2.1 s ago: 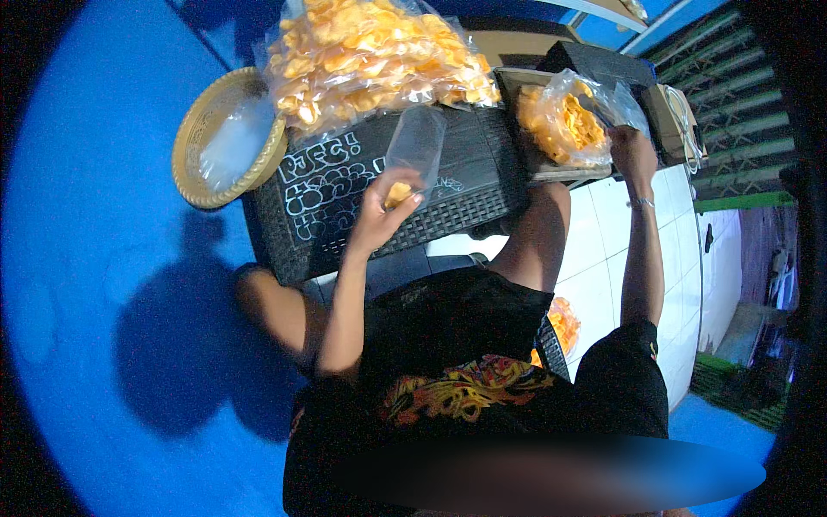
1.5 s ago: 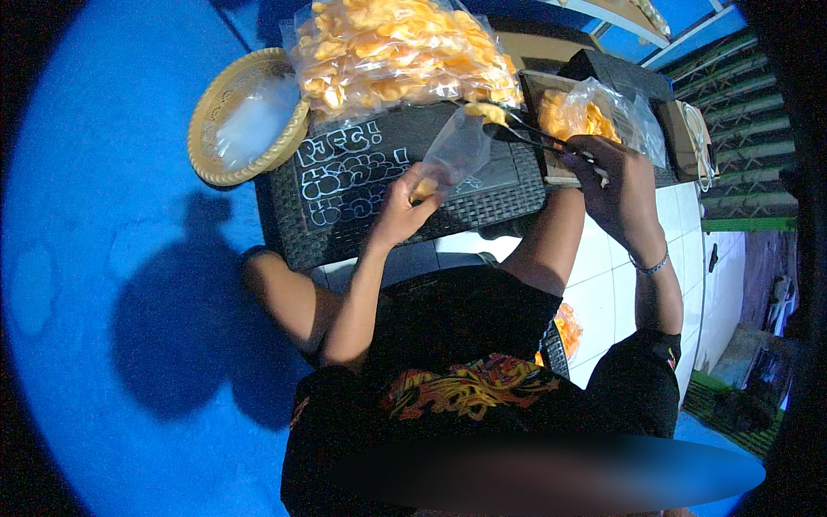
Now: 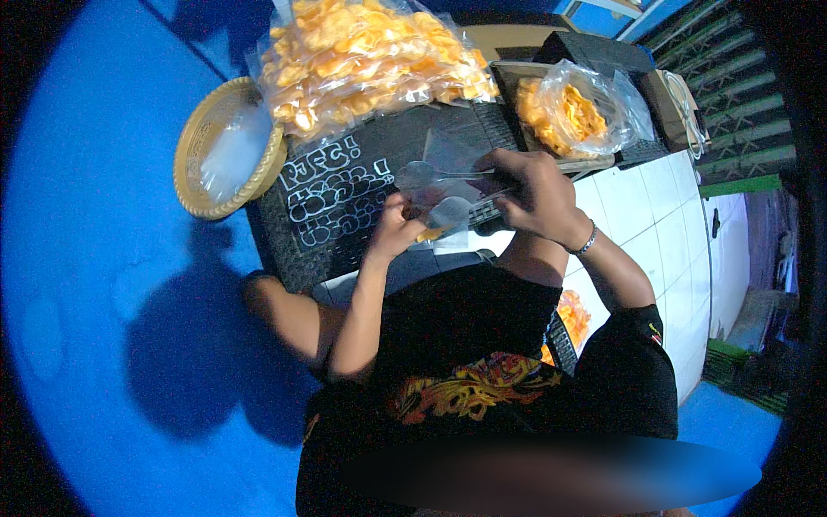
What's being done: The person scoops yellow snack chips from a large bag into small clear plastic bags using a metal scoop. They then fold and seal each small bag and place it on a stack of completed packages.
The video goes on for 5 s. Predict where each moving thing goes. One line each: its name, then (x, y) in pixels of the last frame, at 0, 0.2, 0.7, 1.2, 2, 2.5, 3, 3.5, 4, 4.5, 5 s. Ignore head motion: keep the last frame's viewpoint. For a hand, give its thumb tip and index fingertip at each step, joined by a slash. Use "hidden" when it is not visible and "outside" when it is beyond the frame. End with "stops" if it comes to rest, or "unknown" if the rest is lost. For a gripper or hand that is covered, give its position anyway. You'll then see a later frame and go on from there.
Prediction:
small clear plastic bag of chips: (447, 185) (452, 188) (428, 171) (427, 168) (442, 170) (439, 166) (432, 164) stops
metal tongs: (459, 193) (459, 192) (598, 115) (588, 119) (578, 97) (475, 140) (586, 108) (571, 113) (562, 116) stops
left hand: (435, 219)/(441, 192) (442, 225)/(444, 196) (438, 210)/(434, 182) (436, 209)/(429, 178) (441, 206)/(437, 179) (439, 207)/(428, 178) (429, 196)/(432, 181) stops
right hand: (498, 199)/(483, 167) (496, 203)/(484, 167) (594, 124)/(604, 123) (588, 130)/(593, 135) (599, 124)/(598, 119) (519, 174)/(517, 152) (595, 122)/(600, 123) (584, 125)/(583, 126) (575, 128)/(576, 123) (575, 129)/(578, 130) (566, 128)/(572, 131)

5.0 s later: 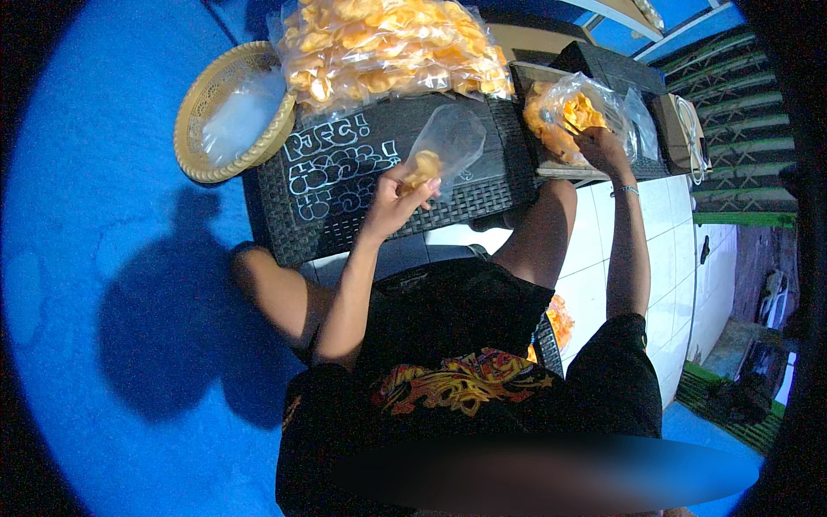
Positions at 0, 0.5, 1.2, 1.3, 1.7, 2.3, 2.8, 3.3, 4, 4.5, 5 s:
metal tongs: (569, 127) (570, 130) (607, 142) (607, 136) (592, 124) (598, 120) (607, 125) (609, 132) (574, 116) (523, 127) (500, 164)
left hand: (433, 184)/(436, 171) (436, 184)/(437, 170) (432, 183)/(430, 159) (433, 182)/(430, 158) (433, 183)/(431, 156) (429, 180)/(427, 156) (431, 184)/(428, 156) (432, 186)/(425, 153) (437, 186)/(431, 162) (436, 180)/(420, 147) (437, 195)/(433, 160)
right hand: (575, 136)/(580, 140) (582, 142)/(583, 143) (611, 147)/(609, 152) (609, 148)/(614, 148) (587, 139)/(590, 126) (605, 146)/(605, 138) (599, 141)/(603, 126) (616, 151)/(617, 142) (594, 153)/(593, 143) (559, 170)/(560, 147) (514, 176)/(501, 140)

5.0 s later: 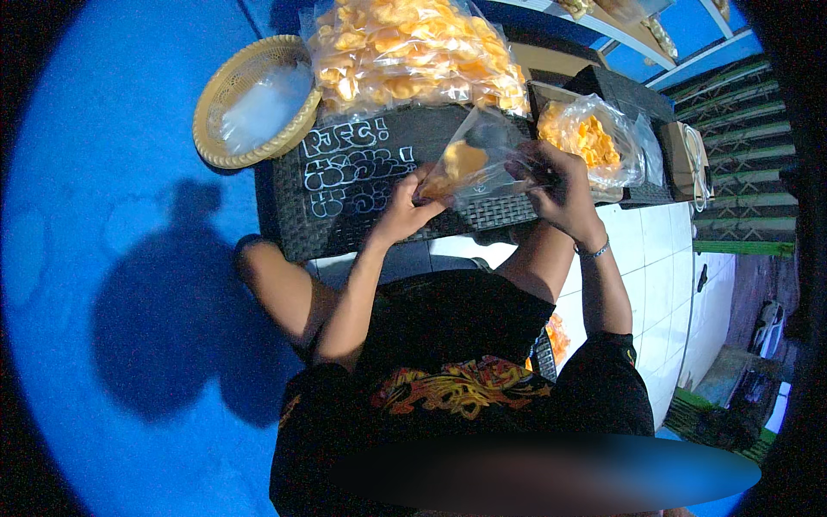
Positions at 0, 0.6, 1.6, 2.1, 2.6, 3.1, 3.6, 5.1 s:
small clear plastic bag of chips: (468, 160) (469, 182) (426, 181) (409, 184) (419, 188) (417, 186) (422, 187) (435, 185)
metal tongs: (514, 177) (520, 209) (573, 130) (582, 147) (625, 160) (607, 150) (601, 143) (523, 168)
left hand: (450, 203)/(449, 169) (458, 214)/(448, 173) (437, 214)/(438, 199) (429, 220)/(427, 199) (434, 216)/(433, 202) (430, 216)/(430, 204) (431, 221)/(430, 203) (430, 217)/(422, 191)
right hand: (527, 190)/(517, 154) (520, 207)/(503, 183) (576, 145)/(585, 141) (588, 159)/(599, 159) (623, 168)/(635, 176) (615, 163)/(626, 163) (602, 150)/(603, 144) (551, 192)/(551, 181)

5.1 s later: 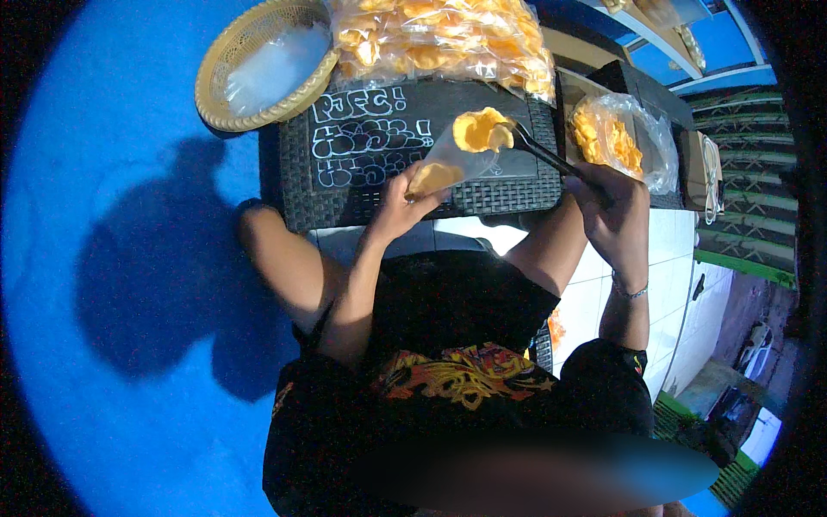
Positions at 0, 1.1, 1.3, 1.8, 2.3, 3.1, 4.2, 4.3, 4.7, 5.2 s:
small clear plastic bag of chips: (451, 163) (428, 154) (427, 155) (422, 154) (437, 162) (439, 157) (420, 155) (419, 155) (442, 164) (432, 161)
metal tongs: (550, 158) (654, 170) (634, 159) (637, 153) (620, 141) (627, 136) (637, 142) (644, 150) (599, 145) (657, 162)
left hand: (444, 195)/(437, 167) (429, 178)/(427, 160) (427, 179)/(423, 161) (425, 182)/(422, 163) (438, 189)/(432, 165) (436, 191)/(432, 169) (421, 178)/(418, 155) (428, 183)/(423, 158) (446, 196)/(441, 172) (439, 194)/(433, 167)
right hand: (577, 187)/(577, 175) (648, 178)/(660, 185) (633, 172)/(645, 179) (635, 173)/(640, 175) (631, 172)/(633, 167) (625, 163)/(638, 155) (642, 163)/(646, 164) (646, 164)/(650, 166) (621, 175)/(620, 164) (654, 175)/(659, 177)

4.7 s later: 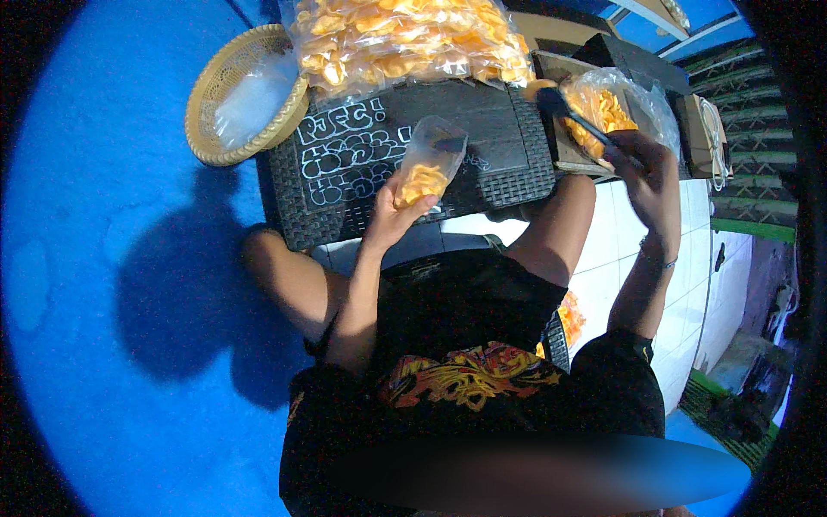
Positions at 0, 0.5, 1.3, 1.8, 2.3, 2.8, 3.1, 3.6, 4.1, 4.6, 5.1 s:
small clear plastic bag of chips: (428, 168) (418, 166) (426, 168) (425, 160) (425, 184) (436, 172) (438, 172) (394, 148) (367, 119) (367, 114) (353, 118)
metal tongs: (581, 124) (652, 133) (605, 110) (495, 125) (463, 111) (468, 110) (474, 110) (475, 103) (434, 101) (495, 122) (486, 131)
left hand: (435, 199)/(428, 176) (428, 198)/(420, 172) (435, 196)/(431, 173) (429, 198)/(422, 168) (421, 192)/(424, 174) (441, 208)/(438, 179) (434, 201)/(427, 178) (353, 168)/(344, 155) (354, 162)/(336, 149) (415, 143)/(401, 110) (389, 128)/(383, 116)
right hand: (610, 153)/(608, 141) (650, 147)/(656, 148) (622, 142)/(624, 133) (517, 156)/(521, 134) (439, 155)/(446, 146) (450, 151)/(454, 147) (462, 147)/(464, 145) (437, 132)/(442, 139) (398, 113)/(400, 125) (458, 138)/(456, 143) (451, 150)/(450, 164)

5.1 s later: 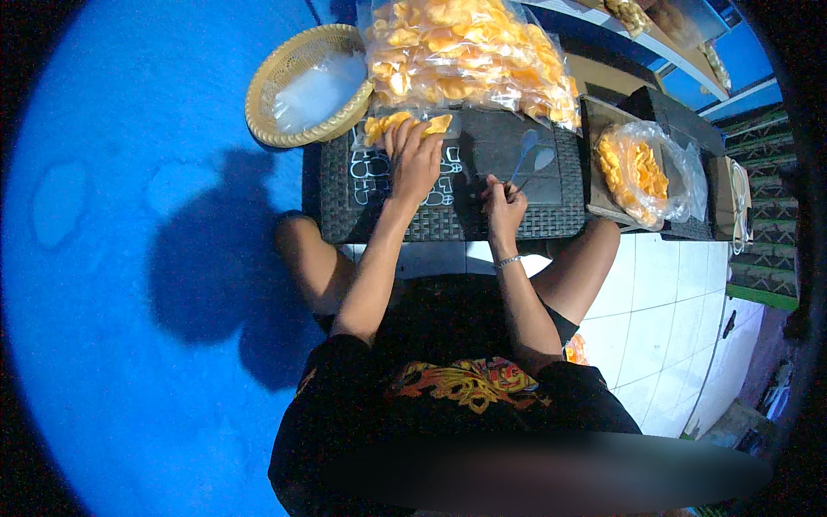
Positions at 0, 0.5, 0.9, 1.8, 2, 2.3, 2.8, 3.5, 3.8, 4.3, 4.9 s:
small clear plastic bag of chips: (407, 129) (436, 164) (452, 189) (445, 171) (442, 172) (441, 181) (443, 188) (443, 194) (437, 192) (438, 191) (412, 168)
metal tongs: (527, 164) (493, 130) (502, 113) (505, 151) (503, 149) (490, 135) (471, 143) (483, 132) (477, 141) (464, 145) (533, 154)
left hand: (439, 145)/(435, 133) (423, 157)/(416, 145) (447, 171)/(433, 165) (454, 203)/(444, 168) (448, 192)/(442, 166) (445, 190)/(442, 173) (447, 188)/(449, 173) (444, 167)/(452, 162) (441, 158)/(437, 143) (441, 160)/(428, 146) (388, 138)/(385, 138)
right hand: (492, 176)/(489, 190) (461, 160)/(469, 149) (457, 155)/(469, 157) (471, 154)/(474, 166) (473, 153)/(475, 166) (465, 168)/(472, 171) (470, 172)/(480, 168) (459, 168)/(469, 166) (452, 173)/(462, 166) (441, 180)/(452, 181) (508, 169)/(512, 167)

